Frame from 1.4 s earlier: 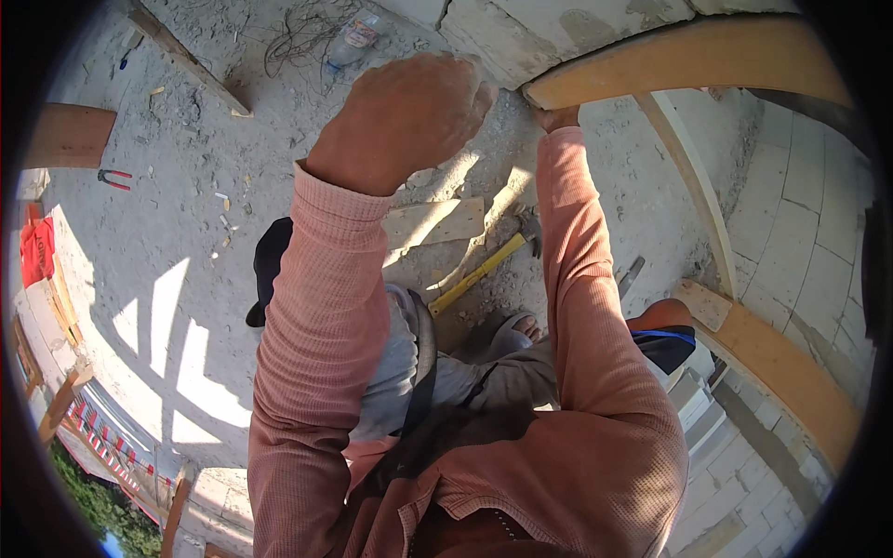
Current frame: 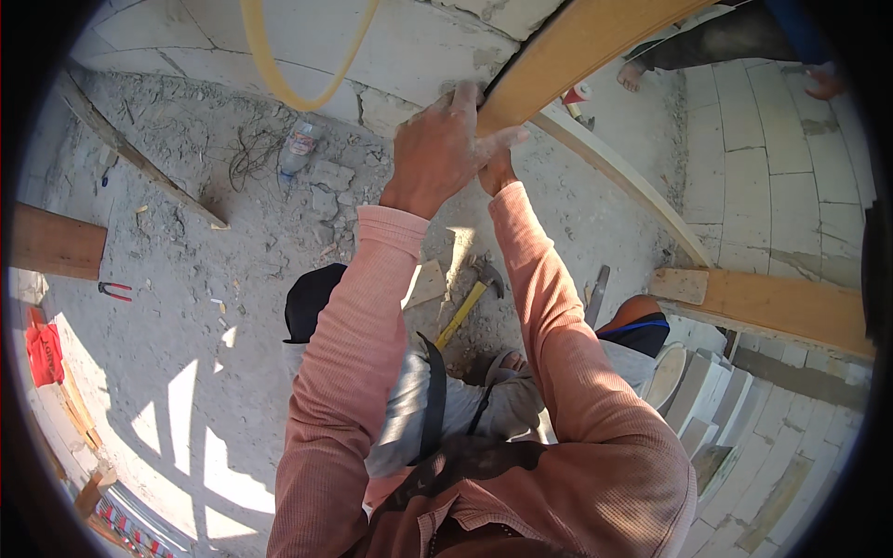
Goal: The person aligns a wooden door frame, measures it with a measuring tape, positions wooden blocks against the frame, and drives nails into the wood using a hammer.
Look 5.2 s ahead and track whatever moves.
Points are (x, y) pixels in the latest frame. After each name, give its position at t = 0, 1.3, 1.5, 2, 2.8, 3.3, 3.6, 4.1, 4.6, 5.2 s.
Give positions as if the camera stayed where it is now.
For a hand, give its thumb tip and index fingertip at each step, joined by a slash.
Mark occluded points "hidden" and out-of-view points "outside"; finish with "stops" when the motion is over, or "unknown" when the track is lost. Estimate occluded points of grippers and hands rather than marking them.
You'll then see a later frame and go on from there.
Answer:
wooden door frame: (579, 49) outside outside outside outside outside outside hidden hidden (541, 11)
left hand: (524, 136)/(467, 106) (519, 121)/(467, 95) (520, 121)/(473, 95) (510, 120)/(464, 94) (504, 118)/(462, 98) (510, 119)/(465, 97) (514, 109)/(463, 87) (525, 123)/(473, 96) (517, 128)/(467, 102) (522, 125)/(467, 106)
right hand: (498, 115)/(476, 106) (798, 309)/(778, 313) (804, 398)/(793, 385) (697, 236)/(693, 216) (530, 244)/(533, 249) (556, 222)/(564, 235) (548, 217)/(560, 223) (513, 239)/(519, 218) (519, 263)/(536, 248) (698, 256)/(702, 248)

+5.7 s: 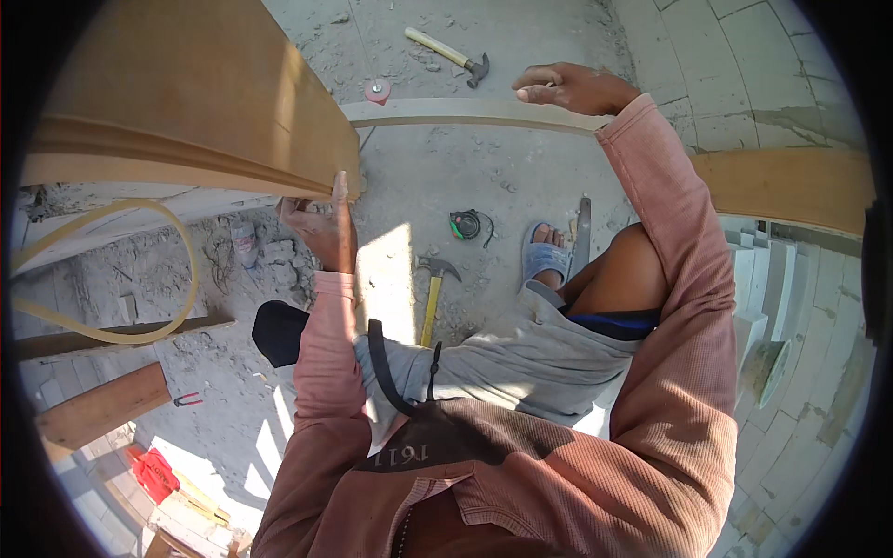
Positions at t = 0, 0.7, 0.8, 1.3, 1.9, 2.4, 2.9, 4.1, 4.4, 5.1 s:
wooden door frame: (209, 98) (198, 136) (185, 134) hidden hidden hidden (126, 112) (215, 101) (241, 111) (236, 110)
left hand: (343, 179)/(293, 187) (100, 189)/(76, 243) (99, 147)/(63, 224) (128, 130)/(97, 214) (128, 136)/(109, 206) (116, 128)/(102, 209) (119, 110)/(95, 213) (171, 77)/(110, 189) (147, 102)/(106, 203) (149, 102)/(106, 210)
right hand: (523, 102)/(521, 96) (533, 104)/(534, 116) (525, 106)/(524, 122) (523, 111)/(532, 76) (492, 110)/(502, 70) (527, 110)/(541, 73) (530, 107)/(546, 72) outside/(184, 64) (190, 8)/(173, 94) outside/(170, 88)

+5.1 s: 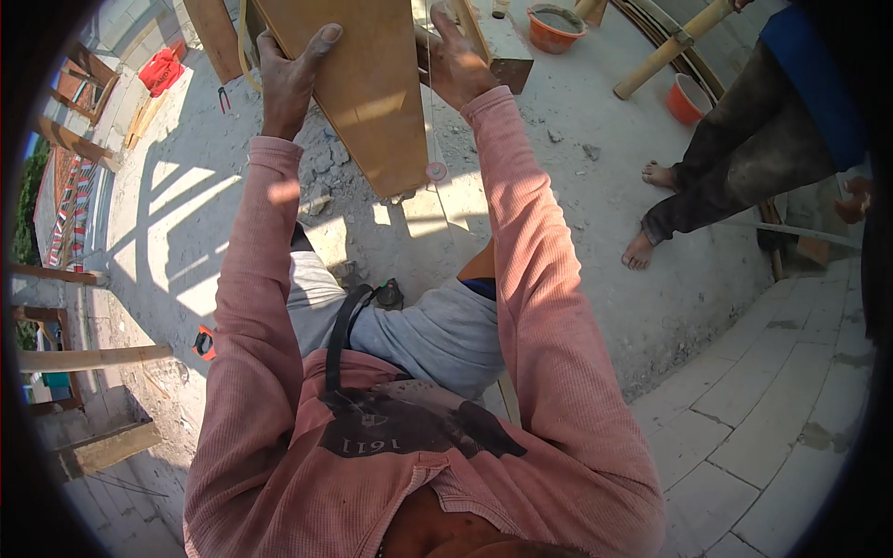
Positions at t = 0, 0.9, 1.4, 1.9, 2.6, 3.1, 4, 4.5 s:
wooden door frame: (366, 77) outside outside (335, 4) (356, 51) (345, 46) stops
right hand: (442, 4)/(389, 25) (437, 8)/(385, 31) (432, 9)/(381, 34) (437, 0)/(381, 28) (443, 209)/(429, 160) (427, 189)/(426, 167) (426, 185)/(422, 165) (426, 181)/(421, 160)

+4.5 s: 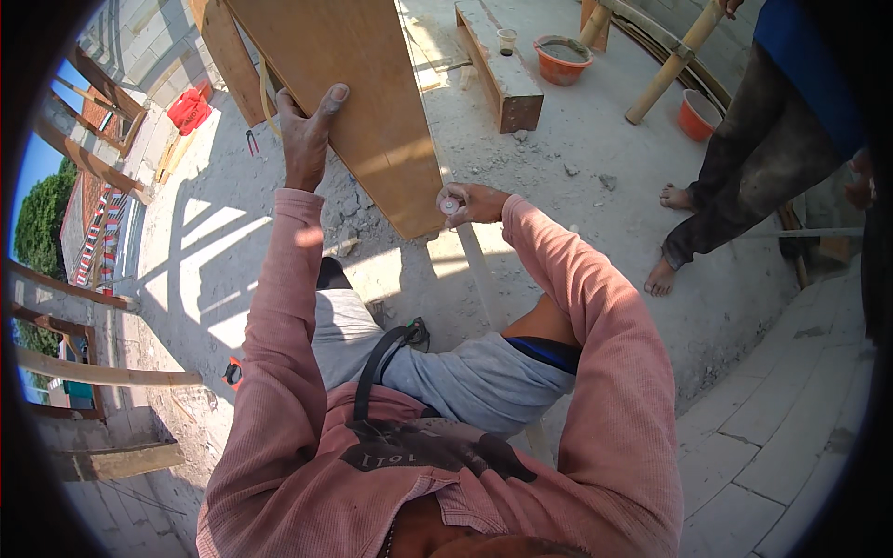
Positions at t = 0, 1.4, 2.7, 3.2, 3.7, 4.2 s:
wooden door frame: (360, 98) (364, 99) outside outside (328, 36) (354, 88)
right hand: (448, 227)/(443, 207) (455, 228)/(445, 204) (466, 189)/(459, 178) (466, 195)/(461, 184) (472, 193)/(467, 185) (472, 192)/(468, 182)

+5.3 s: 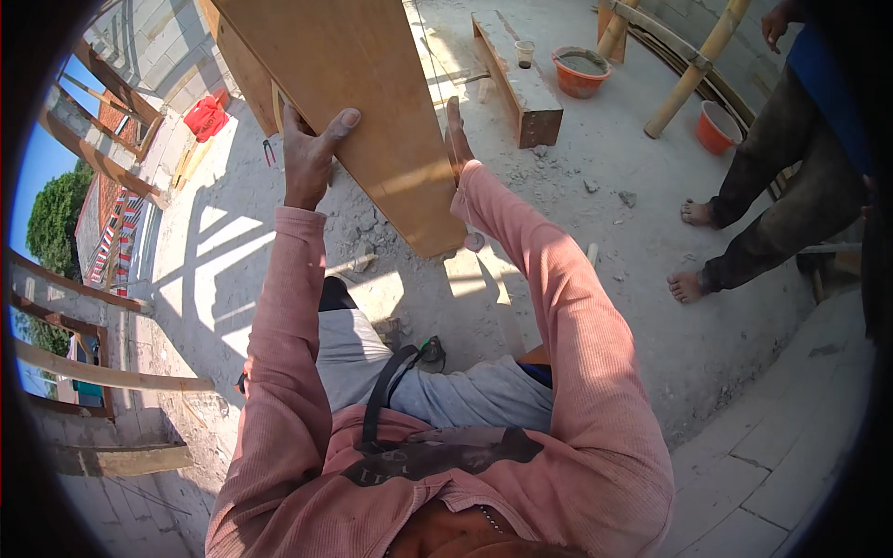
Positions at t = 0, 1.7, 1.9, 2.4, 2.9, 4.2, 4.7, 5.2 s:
pink plumb bob on a string: (474, 241) (435, 264) (447, 253) (476, 223) (469, 224) stops
wooden door frame: (374, 105) (389, 145) (377, 141) (372, 129) (362, 110) (360, 110) (356, 112) (348, 99)
left hand: (357, 111)/(322, 87) (359, 112)/(326, 91) (349, 112)/(322, 90) (349, 109)/(321, 92) (344, 107)/(320, 86) (337, 109)/(316, 86) stops
right hand: (461, 94)/(469, 96) (454, 301)/(432, 249) (447, 283)/(439, 255) (458, 238)/(458, 233) (452, 242)/(453, 235) stops

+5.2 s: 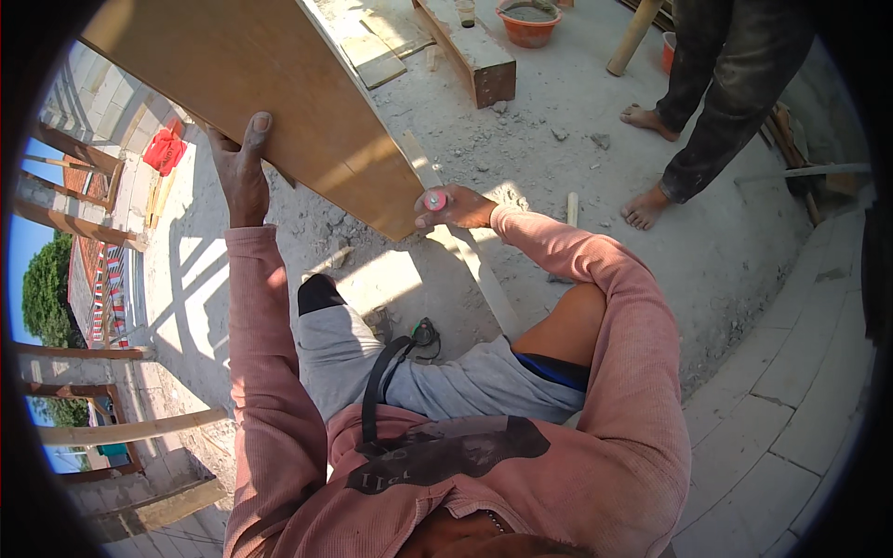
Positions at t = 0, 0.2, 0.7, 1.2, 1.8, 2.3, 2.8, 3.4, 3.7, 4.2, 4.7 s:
wooden door frame: (272, 98) (274, 91) (252, 80) (248, 71) (239, 65) (232, 59) outside (272, 82) (284, 106) stops
right hand: (420, 225)/(421, 214) (419, 224)/(420, 211) (419, 226)/(419, 213) (421, 226)/(421, 213) (421, 228)/(421, 214) (420, 230)/(418, 204) (484, 209)/(491, 186) (456, 234)/(437, 191) (449, 244)/(431, 204) (442, 227)/(427, 198) (441, 227)/(427, 196)

